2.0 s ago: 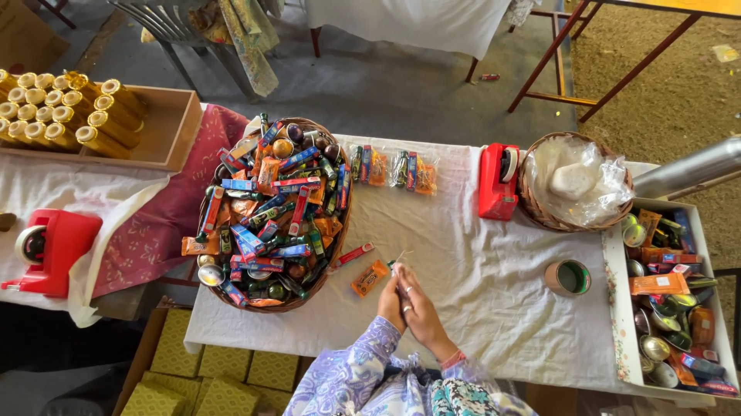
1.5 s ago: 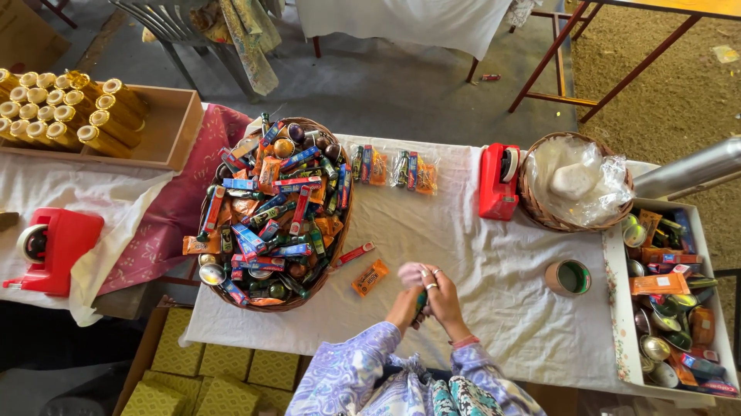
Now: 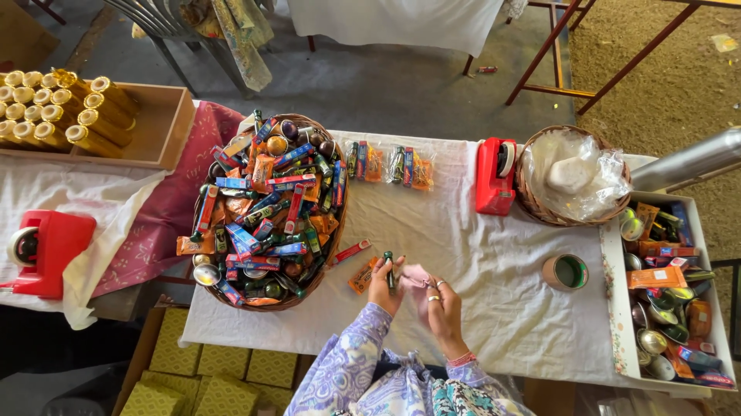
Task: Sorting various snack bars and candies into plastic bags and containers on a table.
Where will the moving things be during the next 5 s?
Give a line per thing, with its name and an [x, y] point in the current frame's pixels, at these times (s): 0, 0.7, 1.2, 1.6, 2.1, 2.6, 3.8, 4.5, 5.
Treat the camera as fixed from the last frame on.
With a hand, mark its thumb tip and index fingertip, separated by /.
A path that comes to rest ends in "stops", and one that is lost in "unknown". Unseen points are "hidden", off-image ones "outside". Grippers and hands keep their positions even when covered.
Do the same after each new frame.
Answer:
small dark green bottle: [390, 272] [381, 273] [397, 263] [396, 268] [385, 256] [396, 263] [388, 261] [384, 272] [403, 269]
small pink cloth: [415, 277] [401, 289] [403, 263] [406, 265] [397, 278] [402, 257] [393, 280] [409, 290] [409, 266]
left hand: [387, 262]/[389, 257] [377, 265]/[384, 259] [394, 268]/[405, 263] [391, 256]/[400, 247] [383, 257]/[392, 248] [394, 268]/[408, 262] [382, 261]/[397, 257] [379, 263]/[384, 256] [398, 274]/[410, 270]
right hand: [427, 287]/[419, 276] [413, 291]/[406, 280] [408, 274]/[404, 255] [408, 282]/[406, 257] [405, 294]/[397, 269] [406, 275]/[406, 252] [399, 292]/[397, 266] [417, 287]/[412, 279] [409, 280]/[409, 259]

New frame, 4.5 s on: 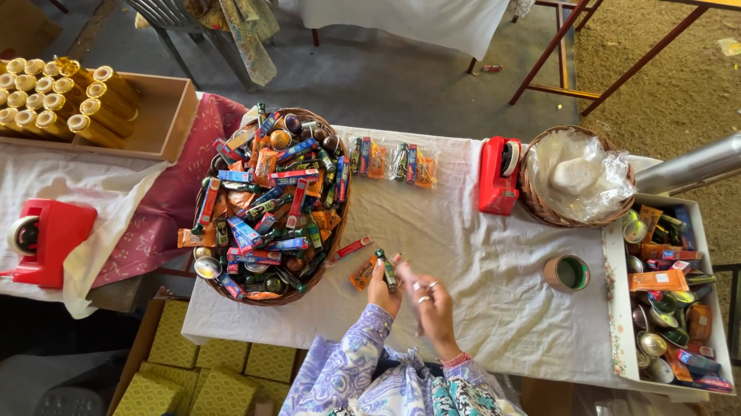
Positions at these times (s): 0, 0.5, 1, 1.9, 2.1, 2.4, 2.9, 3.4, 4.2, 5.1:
small dark green bottle: [387, 270] [405, 268] [402, 247] [439, 256] [442, 261] stops
orange packet: [364, 274] [364, 274] [364, 274] [375, 263] [374, 271] [393, 269] [399, 246] [389, 253] [426, 291] [395, 262]
small pink cloth: [411, 289] [411, 265] [425, 272] [448, 284] [454, 280] [402, 259] [402, 282] [403, 307] [436, 273] [421, 301]
left hand: [381, 262]/[386, 254] [399, 272]/[412, 269] [398, 248]/[411, 252] [379, 283]/[374, 259] [371, 284]/[369, 266] [386, 259]/[397, 252] [380, 250]/[401, 243] [381, 252]/[390, 245] [425, 288]/[422, 280] [396, 265]/[390, 262]
right hand: [419, 286]/[414, 278] [411, 279]/[411, 258] [412, 291]/[404, 263] [445, 273]/[451, 273] [451, 273]/[457, 272] [409, 275]/[407, 261] [400, 285]/[394, 259] [412, 289]/[399, 272] [437, 261]/[431, 271] [411, 278]/[408, 279]

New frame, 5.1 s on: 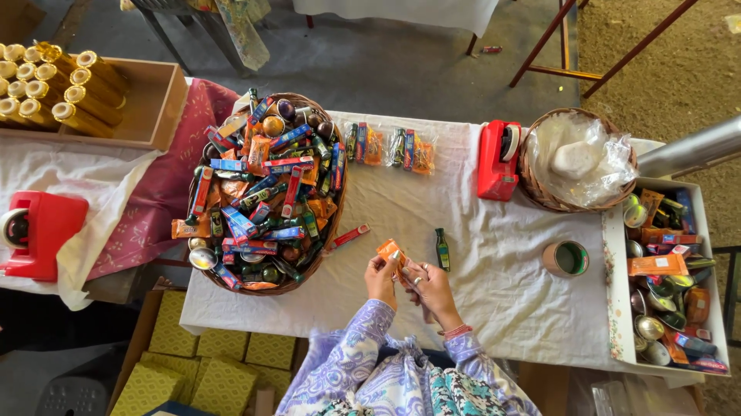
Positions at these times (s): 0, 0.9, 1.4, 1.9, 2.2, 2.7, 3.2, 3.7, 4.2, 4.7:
orange packet: [391, 254] [382, 273] [392, 258] [401, 285] [406, 301] [399, 263] [381, 267] [387, 274] [388, 266] [404, 284]
small pink cloth: [418, 292] [389, 257] [395, 284] [399, 270] [402, 277] [409, 294] [406, 284] [391, 268] [395, 280] hidden
left hand: [393, 257]/[387, 253] [370, 247]/[394, 242] [386, 250]/[397, 246] [412, 281]/[408, 272] [419, 291]/[405, 272] [404, 269]/[401, 258] [379, 259]/[373, 252] [383, 260]/[399, 256] [375, 256]/[395, 254] [395, 266]/[411, 264]
right hand: [408, 270]/[405, 271] [397, 279]/[390, 249] [401, 282]/[397, 259] [413, 270]/[407, 264] [414, 270]/[413, 276] [424, 268]/[413, 265] [417, 273]/[410, 278] [403, 277]/[398, 259] [400, 293]/[390, 272] [412, 272]/[411, 254]

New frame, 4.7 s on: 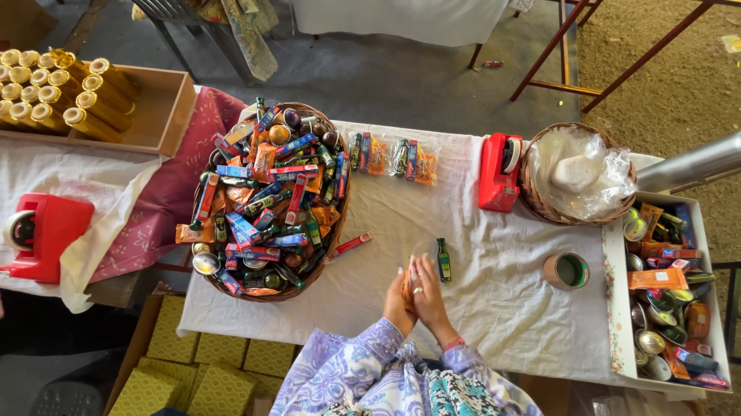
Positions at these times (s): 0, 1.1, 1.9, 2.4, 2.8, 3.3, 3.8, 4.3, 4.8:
orange packet: [406, 289] [411, 300] [392, 253] [394, 261] [395, 254] [403, 272] [411, 291] [400, 262] [433, 258]
small pink cloth: hidden [423, 295] [398, 257] [405, 261] [405, 260] [404, 258] [432, 274] [412, 294] [429, 293]
left hand: [398, 270]/[414, 268] [412, 283]/[421, 287] [384, 250]/[402, 247] [382, 251]/[401, 244] [384, 254]/[402, 249] [387, 259]/[410, 256] [411, 277]/[414, 284] [399, 270]/[402, 266] [394, 261]/[387, 247]
right hand: [415, 276]/[414, 258] [421, 271]/[417, 274] [399, 280]/[396, 257] [410, 274]/[411, 252] [403, 301]/[392, 266] [406, 280]/[400, 253] [439, 255]/[432, 265] [411, 286]/[411, 278] [435, 284]/[436, 293]

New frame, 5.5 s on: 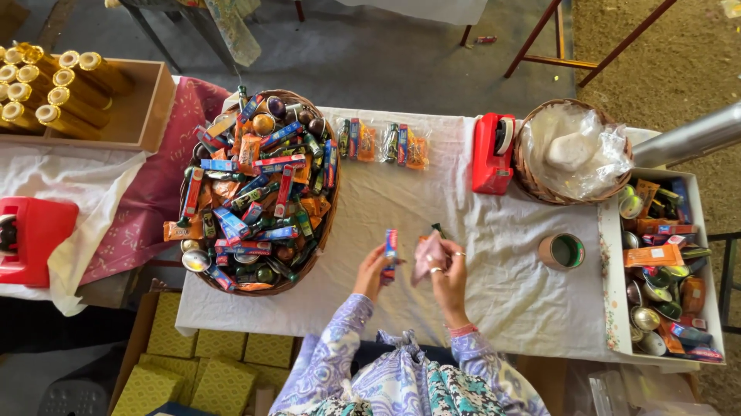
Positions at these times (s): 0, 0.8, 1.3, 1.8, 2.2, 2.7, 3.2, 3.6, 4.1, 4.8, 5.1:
slim red and blue box: [389, 255] [394, 262] [406, 264] [401, 255] [399, 252] [397, 270] [405, 273] [391, 239] [389, 233] [393, 239] [401, 249]
small pink cloth: [426, 257] [397, 250] [420, 239] [399, 249] [432, 244] [402, 243] [416, 247] [418, 260] [394, 271] [422, 246] [423, 234]
left hand: [388, 256]/[387, 242] [369, 252]/[393, 242] [392, 253]/[407, 252] [380, 248]/[402, 252] [397, 261]/[401, 254] [387, 261]/[401, 269] [388, 257]/[406, 253] [383, 238]/[396, 239] [380, 243]/[394, 254] [390, 244]/[397, 238] [395, 249]/[399, 235]
right hand: [433, 256]/[440, 242] [406, 265]/[399, 248] [420, 258]/[414, 241] [406, 266]/[400, 251] [438, 246]/[435, 231] [410, 258]/[405, 243] [417, 257]/[416, 246] [422, 262]/[420, 252] [399, 272]/[390, 258] [421, 245]/[431, 230] [421, 234]/[430, 225]

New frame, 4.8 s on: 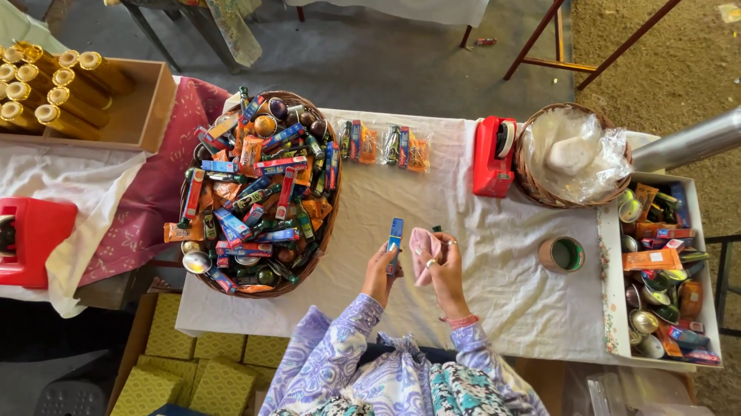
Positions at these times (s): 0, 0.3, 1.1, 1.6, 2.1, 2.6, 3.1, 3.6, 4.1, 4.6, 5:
slim red and blue box: [394, 245] [402, 254] [384, 254] [373, 254] [389, 254] [404, 288] [418, 284] [409, 275] [380, 258] [392, 244] [387, 245]
small pink cloth: [423, 252] [424, 240] [398, 246] [408, 274] [396, 261] [400, 257] [425, 268] [418, 278] [405, 291] [394, 252] [393, 270]
left hand: [391, 250]/[398, 243] [396, 255]/[400, 240] [397, 261]/[412, 258] [374, 249]/[379, 242] [392, 258]/[406, 258] [395, 263]/[399, 262] [426, 287]/[421, 282] [410, 266]/[416, 260] [381, 250]/[377, 244] [387, 252]/[400, 245] [378, 250]/[391, 239]
right hand: [422, 251]/[432, 236] [422, 239]/[431, 230] [400, 261]/[395, 240] [412, 275]/[404, 255] [406, 274]/[401, 258] [409, 267]/[407, 247] [438, 251]/[429, 255] [429, 255]/[424, 245] [412, 284]/[407, 273] [401, 277]/[400, 247] [402, 285]/[397, 258]

